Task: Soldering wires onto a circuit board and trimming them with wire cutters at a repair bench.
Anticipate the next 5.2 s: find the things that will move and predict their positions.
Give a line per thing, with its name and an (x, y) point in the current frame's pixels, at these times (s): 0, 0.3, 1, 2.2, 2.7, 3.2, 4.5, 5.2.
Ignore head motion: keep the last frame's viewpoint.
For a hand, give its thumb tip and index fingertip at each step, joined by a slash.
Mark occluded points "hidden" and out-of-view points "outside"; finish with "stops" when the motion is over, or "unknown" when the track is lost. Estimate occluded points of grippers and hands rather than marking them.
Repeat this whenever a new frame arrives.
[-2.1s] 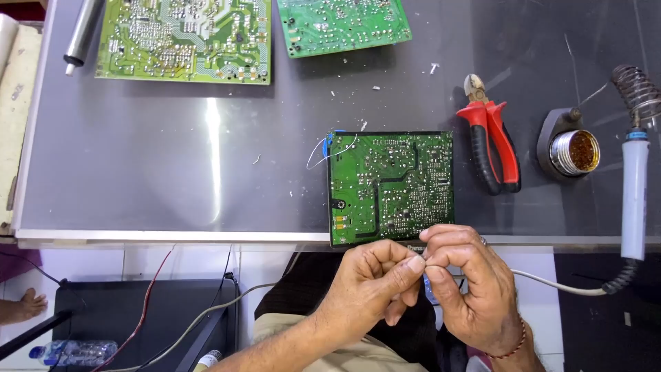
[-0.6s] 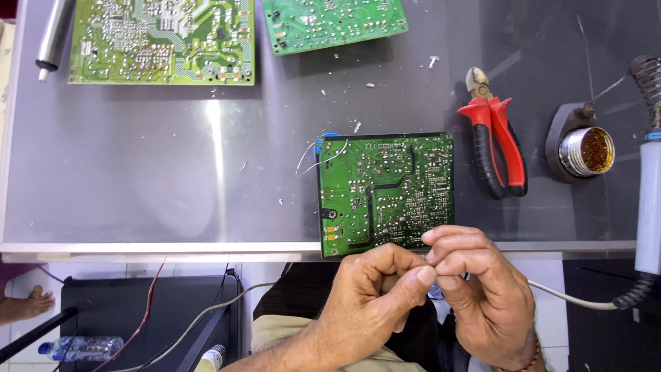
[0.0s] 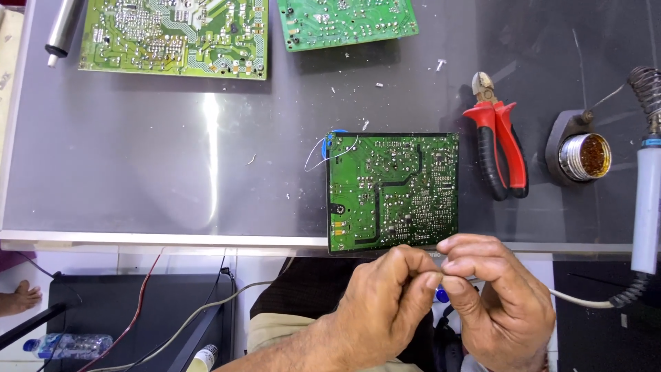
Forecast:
tiny wire piece: (442, 274) (443, 272) (426, 182) (425, 178) hidden hidden (434, 270) (440, 195)
left hand: (433, 280)/(434, 270) (434, 283)/(434, 272) (320, 184)/(319, 178) (324, 188)/(324, 184) (323, 188)/(324, 186) (321, 189)/(320, 182) (426, 267)/(420, 276) (349, 192)/(351, 194)
right hand: (447, 279)/(448, 271) (448, 283)/(446, 278) (434, 180)/(434, 180) (430, 176)/(431, 180) (429, 172)/(430, 179) (430, 176)/(430, 180) (440, 270)/(438, 277) (450, 190)/(448, 195)

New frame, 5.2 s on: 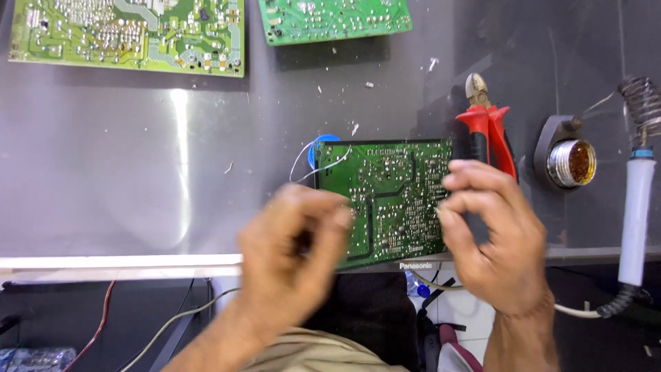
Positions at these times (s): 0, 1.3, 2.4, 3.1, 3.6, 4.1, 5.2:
soldering iron with light blue handle: (639, 182) (639, 182) (639, 182) (639, 182) (639, 182) (639, 182) outside
thin silver solder wire: (296, 181) (296, 181) (296, 181) (296, 181) (296, 181) hidden (322, 165)
tiny wire piece: (437, 210) (417, 184) hidden hidden hidden hidden hidden
left hand: (342, 215)/(344, 215) (322, 197)/(319, 191) (346, 231)/(325, 246) outside outside (404, 261)/(372, 201) (345, 182)/(328, 135)
right hand: (448, 205)/(445, 210) (422, 182)/(425, 183) (509, 178)/(526, 157) (479, 134)/(528, 106) (559, 290)/(572, 233) (591, 235)/(629, 223) outside

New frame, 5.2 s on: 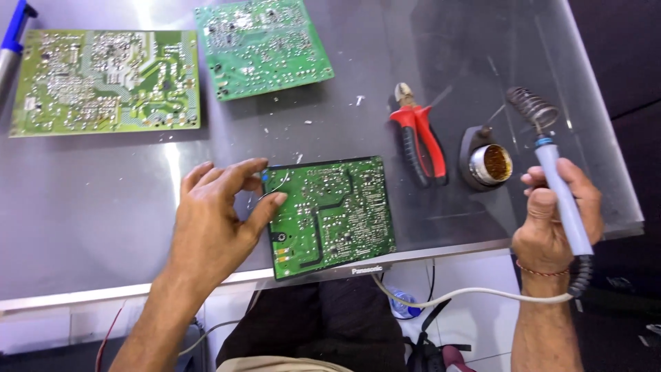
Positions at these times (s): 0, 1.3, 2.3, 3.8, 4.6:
dark green circuit board: (329, 217) (329, 217) (344, 207) (338, 210) (338, 210)
soldering iron with light blue handle: (552, 165) (577, 243) (469, 255) (479, 252) (489, 241)
thin silver solder wire: (271, 190) (262, 196) hidden hidden (242, 214)
left hand: (282, 198)/(266, 163) (272, 202)/(260, 167) (345, 212)/(345, 205) (326, 201)/(325, 197) (250, 126)/(253, 126)
right hand: (545, 185)/(561, 163) (579, 277)/(551, 273) (479, 260)/(486, 255) (487, 253)/(497, 254) (500, 244)/(496, 241)

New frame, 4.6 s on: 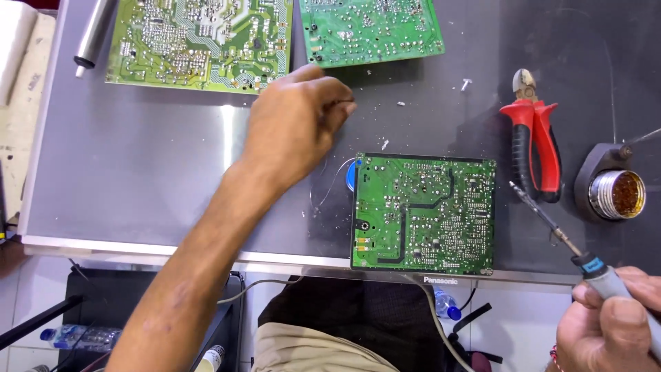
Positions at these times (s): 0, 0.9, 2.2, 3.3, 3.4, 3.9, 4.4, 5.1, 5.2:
dark green circuit board: (423, 213) (423, 213) (423, 213) (437, 213) (432, 212) stops
soldering iron with light blue handle: (606, 284) (592, 286) (591, 308) (567, 311) (568, 310) (564, 309) (522, 297) stops
left hand: (348, 103)/(349, 102) (352, 125)/(358, 111) (308, 212)/(297, 212) (463, 204)/(461, 207) (460, 195)/(460, 198) (465, 202)/(465, 197) (438, 216)/(428, 196) stops
right hand: (624, 292)/(614, 285) (598, 289)/(610, 293) (605, 312)/(613, 316) (579, 328)/(592, 323) (582, 327)/(596, 323) (575, 328)/(589, 321) (517, 308)/(540, 305) stops

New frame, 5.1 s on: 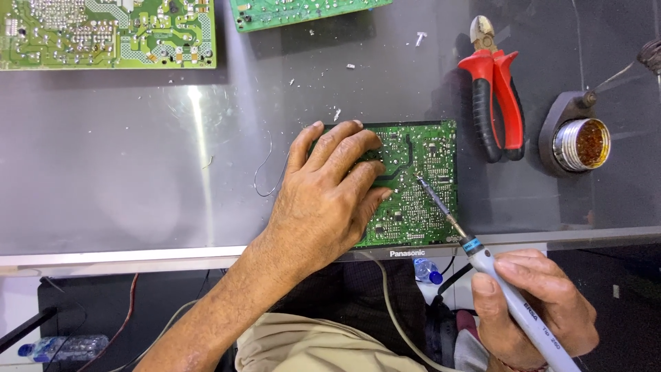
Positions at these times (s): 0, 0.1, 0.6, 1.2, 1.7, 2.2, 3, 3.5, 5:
soldering iron with light blue handle: (485, 265) (485, 264) (500, 260) (492, 256) (493, 257) (495, 255) stops
right hand: (482, 274)/(504, 267) (483, 275)/(504, 268) (501, 269)/(525, 262) (494, 265)/(517, 259) (495, 268)/(519, 261) (501, 263)/(522, 254) (505, 257)/(524, 249) (497, 265)/(521, 257) (498, 262)/(526, 255)

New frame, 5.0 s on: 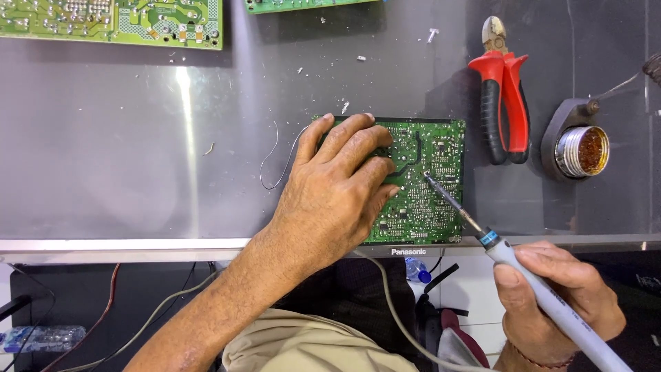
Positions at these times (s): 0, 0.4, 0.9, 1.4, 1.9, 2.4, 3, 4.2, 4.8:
soldering iron with light blue handle: (503, 255) (506, 253) (507, 252) (510, 255) (508, 253) (509, 256) (521, 264) (530, 265) (524, 255)
left hand: (397, 187)/(389, 169) (398, 188)/(387, 171) (396, 189)/(387, 172) (396, 188)/(387, 171) (396, 187)/(387, 170) (395, 188)/(386, 171) (398, 187)/(388, 170) (398, 185)/(394, 167) (402, 191)/(403, 172)
right hand: (502, 265)/(529, 259) (513, 257)/(532, 253) (516, 257)/(531, 253) (520, 258)/(535, 257) (516, 255)/(534, 256) (513, 257)/(533, 258) (533, 267)/(547, 265) (544, 269)/(554, 265) (535, 262)/(549, 256)

